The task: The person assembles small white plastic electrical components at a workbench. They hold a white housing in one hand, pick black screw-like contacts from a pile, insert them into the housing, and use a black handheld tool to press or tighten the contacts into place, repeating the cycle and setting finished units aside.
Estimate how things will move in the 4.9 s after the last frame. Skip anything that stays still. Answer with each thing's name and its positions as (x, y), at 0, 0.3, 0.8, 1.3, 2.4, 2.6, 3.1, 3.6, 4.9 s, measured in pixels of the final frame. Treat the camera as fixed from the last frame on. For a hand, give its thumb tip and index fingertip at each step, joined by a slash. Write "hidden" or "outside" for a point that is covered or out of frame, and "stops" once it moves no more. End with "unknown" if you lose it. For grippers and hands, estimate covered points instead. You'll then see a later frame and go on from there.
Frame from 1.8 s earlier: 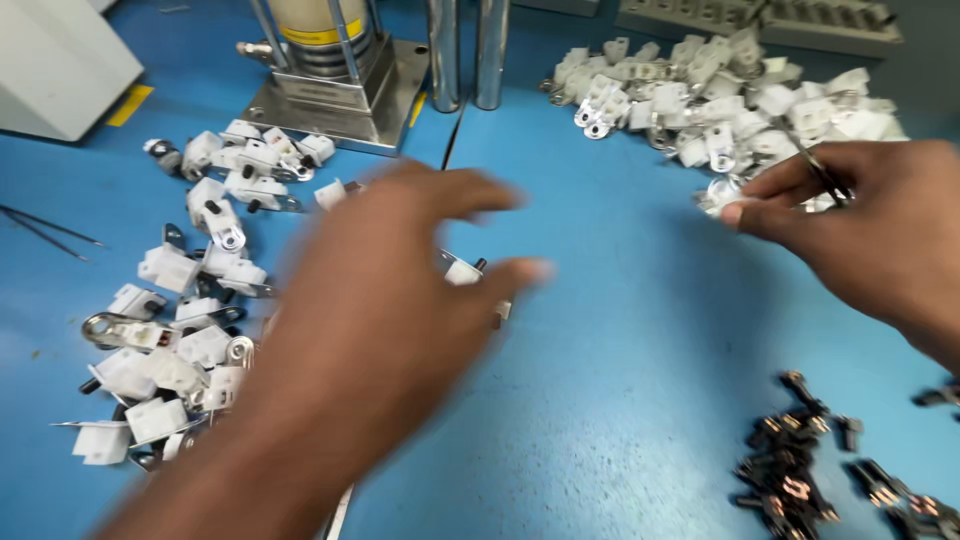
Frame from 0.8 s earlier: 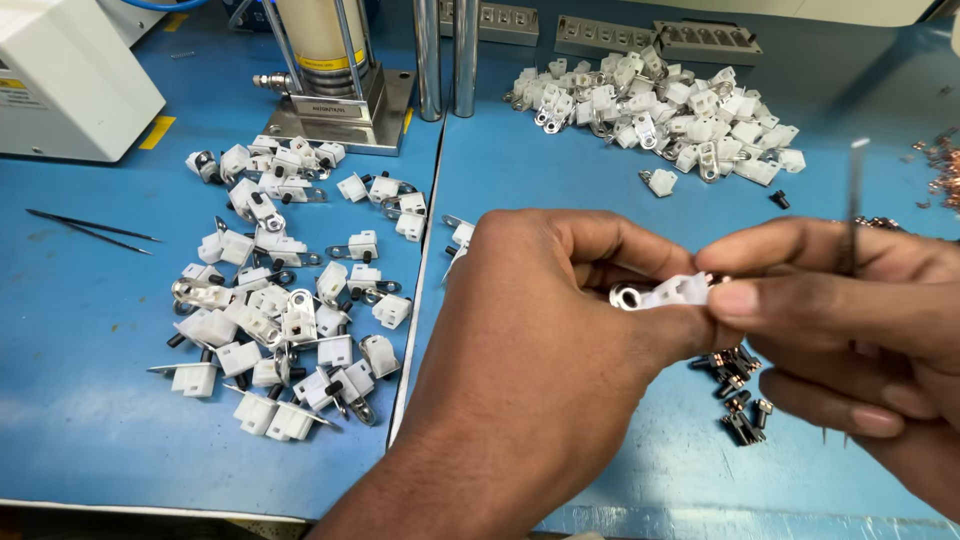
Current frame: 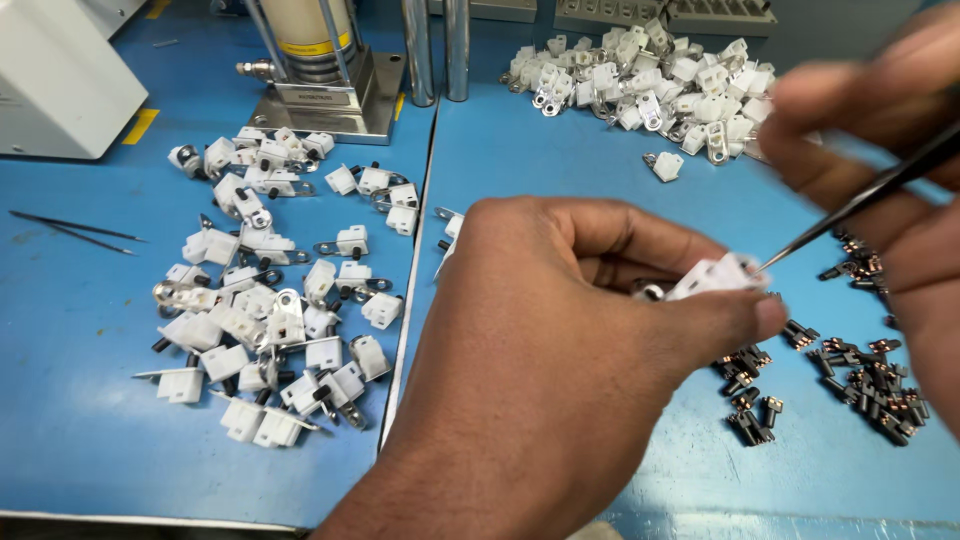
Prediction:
black tweezers: (878, 187) (803, 140) (719, 234) (820, 241) (810, 250) (717, 315) (816, 187) (732, 108) (862, 227)
white housing with metal tab: (717, 280) (655, 290) (625, 270) (396, 264) stops
white housing with metal tab: (667, 166) (667, 166) (675, 234) (684, 312) (591, 340) (595, 345) (679, 288) (507, 268) (340, 249)
black and copper contact: hidden hidden hidden hidden (682, 310) (688, 303) (710, 278) hidden hidden
left hand: (771, 313)/(716, 309) (686, 300)/(663, 289) (645, 274)/(614, 267) (723, 338)/(685, 326) (619, 369)/(638, 319) (628, 391)/(632, 341) (723, 330)/(684, 305) (553, 272)/(533, 267) (741, 295)/(714, 286)
right hand: outside/(886, 95) (782, 122)/(748, 121) (681, 285)/(678, 257) (752, 271)/(752, 258) (714, 332)/(749, 302) (678, 304)/(691, 303) (899, 88)/(853, 114) (708, 102)/(713, 115) (758, 244)/(745, 237)

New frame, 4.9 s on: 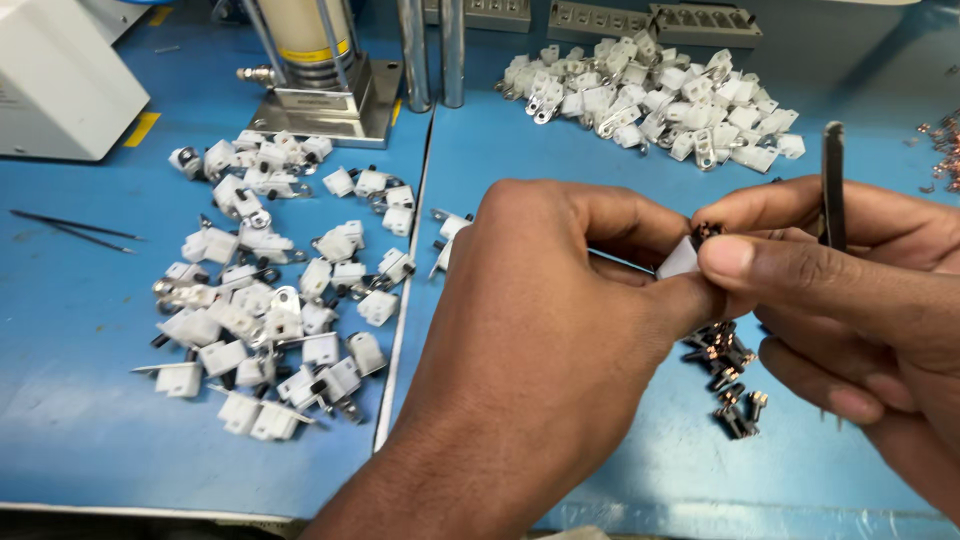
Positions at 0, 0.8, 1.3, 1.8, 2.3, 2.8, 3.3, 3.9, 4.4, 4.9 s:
black tweezers: (834, 225) (756, 234) (727, 89) (737, 312) (763, 270) (885, 206) (873, 250) (806, 98) (826, 144) (845, 188)
white housing with metal tab: (682, 260) (664, 286) (487, 276) (407, 272) (407, 272) (407, 272) (407, 272) (407, 272) hidden hidden
white housing with metal tab: hidden hidden hidden (633, 329) (629, 341) (679, 278) (640, 343) (575, 338) (485, 302) (412, 273)
white housing with metal tab: hidden hidden hidden hidden hidden hidden hidden hidden (638, 147) (609, 310)
black and copper contact: (705, 233) (691, 275) hidden hidden hidden hidden hidden hidden hidden hidden
black and copper contact: hidden hidden hidden hidden (704, 303) (694, 265) (659, 333) hidden hidden hidden
black and copper contact: hidden hidden hidden hidden hidden hidden hidden (664, 303) (664, 303) (677, 287)
left hand: (718, 286)/(695, 280) (690, 334)/(656, 314) (518, 296)/(501, 297) (649, 335)/(632, 315) (687, 374)/(647, 376) (712, 310)/(686, 312) (697, 402)/(646, 383) (600, 357)/(566, 344) (601, 219)/(556, 193) (635, 340)/(610, 329)
right hand: (738, 242)/(726, 236) (827, 149)/(699, 194) (677, 112)/(680, 107) (703, 329)/(708, 347) (728, 315)/(738, 308) (761, 260)/(790, 257) (874, 117)/(826, 119) (747, 122)/(726, 122) (650, 183)/(651, 153) (669, 295)/(677, 273)

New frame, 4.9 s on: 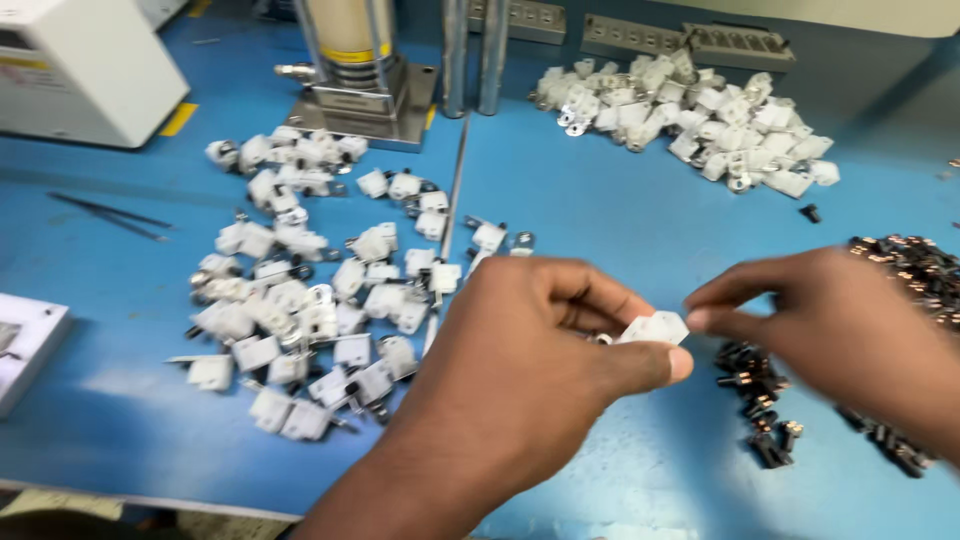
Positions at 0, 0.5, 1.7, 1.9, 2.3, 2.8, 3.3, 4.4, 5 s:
black tweezers: (895, 221) (910, 264) (726, 103) (648, 101) (744, 279) (779, 274) (754, 279) (718, 301) (800, 294)
white housing with metal tab: (654, 332) (686, 351) (513, 271) (465, 267) (385, 260) stops
white housing with metal tab: hidden hidden hidden (613, 130) (666, 331) (662, 363) (654, 359) (626, 345) (656, 352)
black and copper contact: (712, 310) (727, 295) hidden hidden hidden hidden hidden hidden hidden
black and copper contact: hidden hidden (719, 316) (719, 316) (719, 316) (719, 316) (717, 307) hidden (691, 348)
left hand: (677, 364)/(646, 349) (725, 385)/(688, 353) (529, 297)/(509, 305) (402, 239)/(371, 213) (713, 346)/(678, 309) (701, 396)/(668, 363) (688, 403)/(645, 378) (664, 376)/(636, 364) (699, 393)/(672, 345)
right hand: (697, 317)/(705, 294) (770, 308)/(786, 283) (690, 115)/(693, 115) (640, 136)/(669, 120) (711, 286)/(716, 325) (717, 309)/(736, 313) (711, 320)/(726, 309) (642, 282)/(671, 341) (724, 332)/(743, 338)

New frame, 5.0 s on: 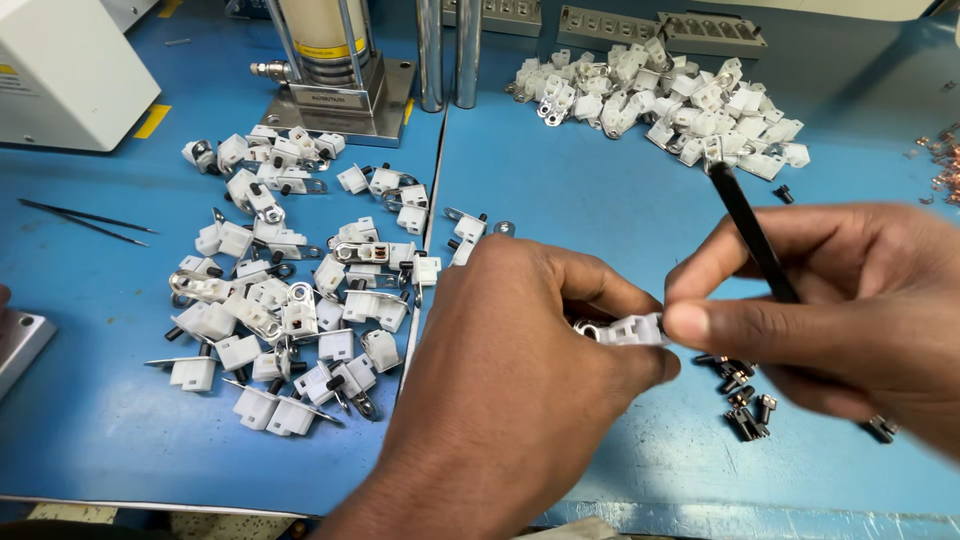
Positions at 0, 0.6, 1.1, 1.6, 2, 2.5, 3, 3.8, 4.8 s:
black tweezers: (773, 270) (832, 237) (822, 215) (581, 78) (792, 294) (838, 238) (737, 256) (720, 161) (770, 299)
white housing with metal tab: (633, 330) (648, 350) (645, 311) hidden hidden hidden hidden hidden hidden
white housing with metal tab: hidden hidden hidden (564, 111) (620, 332) (651, 318) (610, 341) (546, 297) hidden
black and copper contact: (663, 322) (673, 343) hidden hidden hidden hidden hidden hidden hidden
black and copper contact: hidden hidden hidden hidden hidden (710, 295) (629, 336) hidden hidden
left hand: (675, 367)/(649, 323) (667, 401)/(634, 374) (687, 333)/(662, 309) (471, 202)/(437, 156) (654, 340)/(634, 340) (679, 349)/(667, 327) (672, 352)/(643, 323) (579, 301)/(558, 309) (680, 350)/(661, 332)
right hand: (702, 311)/(721, 317) (871, 193)/(851, 179) (767, 112)/(726, 124) (573, 120)/(598, 101) (715, 326)/(727, 320) (749, 290)/(760, 295) (694, 244)/(686, 248) (695, 127)/(678, 119) (735, 330)/(723, 316)

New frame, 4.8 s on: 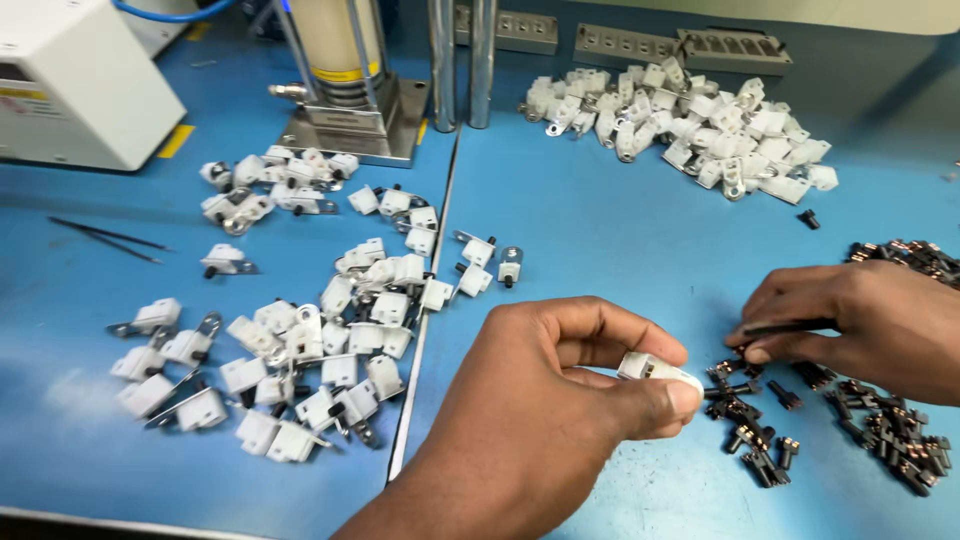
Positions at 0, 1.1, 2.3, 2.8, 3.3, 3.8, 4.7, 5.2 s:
black tweezers: (792, 326) (817, 220) (634, 125) (849, 346) (873, 316) (911, 258) (861, 234) (819, 303)
white housing with metal tab: (654, 370) (678, 352) (410, 249) stops
white housing with metal tab: hidden hidden hidden (619, 377) (691, 344) (671, 302) (647, 322) (712, 309)
black and copper contact: (739, 349) (695, 335) hidden hidden hidden hidden hidden hidden
black and copper contact: hidden hidden hidden hidden (763, 328) (713, 265) (655, 315) hidden
left hand: (691, 387)/(672, 364) (729, 408)/(676, 371) (635, 289)/(620, 278) (675, 394)/(644, 379) (732, 381)/(699, 363) (721, 326)/(687, 314) (698, 353)/(673, 327) (764, 338)/(725, 310)
right hand: (754, 357)/(742, 342) (931, 171)/(846, 175) (611, 151)/(645, 142) (728, 377)/(723, 355) (777, 342)/(780, 328) (766, 280)/(749, 293) (790, 148)/(785, 172) (854, 165)/(686, 186)

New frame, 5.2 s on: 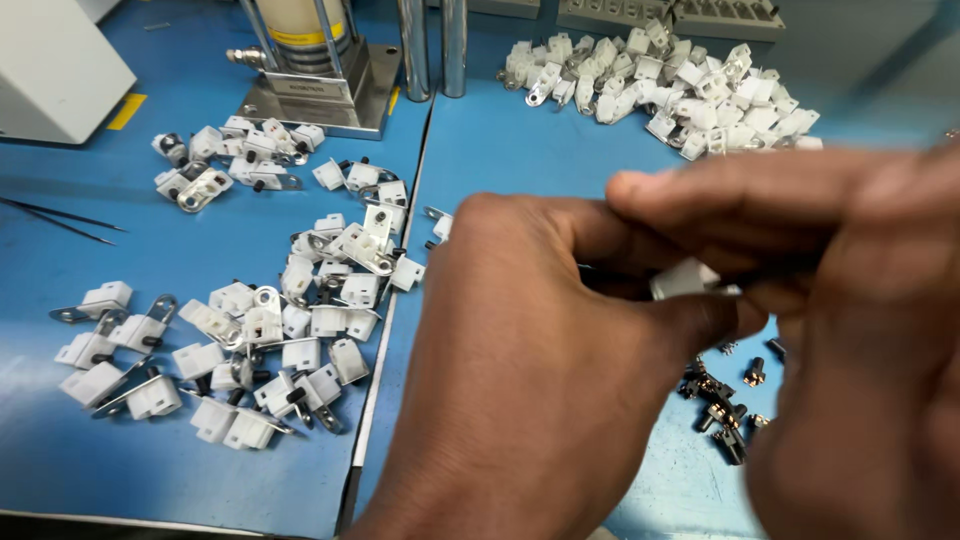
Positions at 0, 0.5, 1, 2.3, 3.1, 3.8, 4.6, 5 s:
black tweezers: (787, 270) (615, 101) (804, 261) (797, 215) (589, 77) (779, 313) (740, 268) (836, 214)
white housing with metal tab: (684, 280) (375, 258) hidden hidden hidden hidden hidden hidden
white housing with metal tab: hidden (596, 104) (611, 336) (638, 335) hidden hidden hidden hidden
white housing with metal tab: hidden hidden hidden hidden (571, 100) (625, 331) (640, 344) (678, 353)
black and copper contact: (718, 339) (718, 339) (718, 339) hidden hidden (722, 335) (711, 339) (698, 344)
left hand: (735, 310)/(699, 281) (405, 277)/(384, 231) (670, 340)/(642, 347) (677, 397)/(650, 370) (431, 191)/(413, 168) (688, 379)/(645, 361) (683, 386)/(654, 395) (727, 425)/(674, 437)
right hand: (826, 110)/(653, 147) (605, 126)/(640, 106) (717, 308)/(740, 312) (903, 144)/(832, 128) (575, 114)/(604, 120) (745, 348)/(760, 345) (669, 298)/(681, 292) (938, 133)/(881, 118)

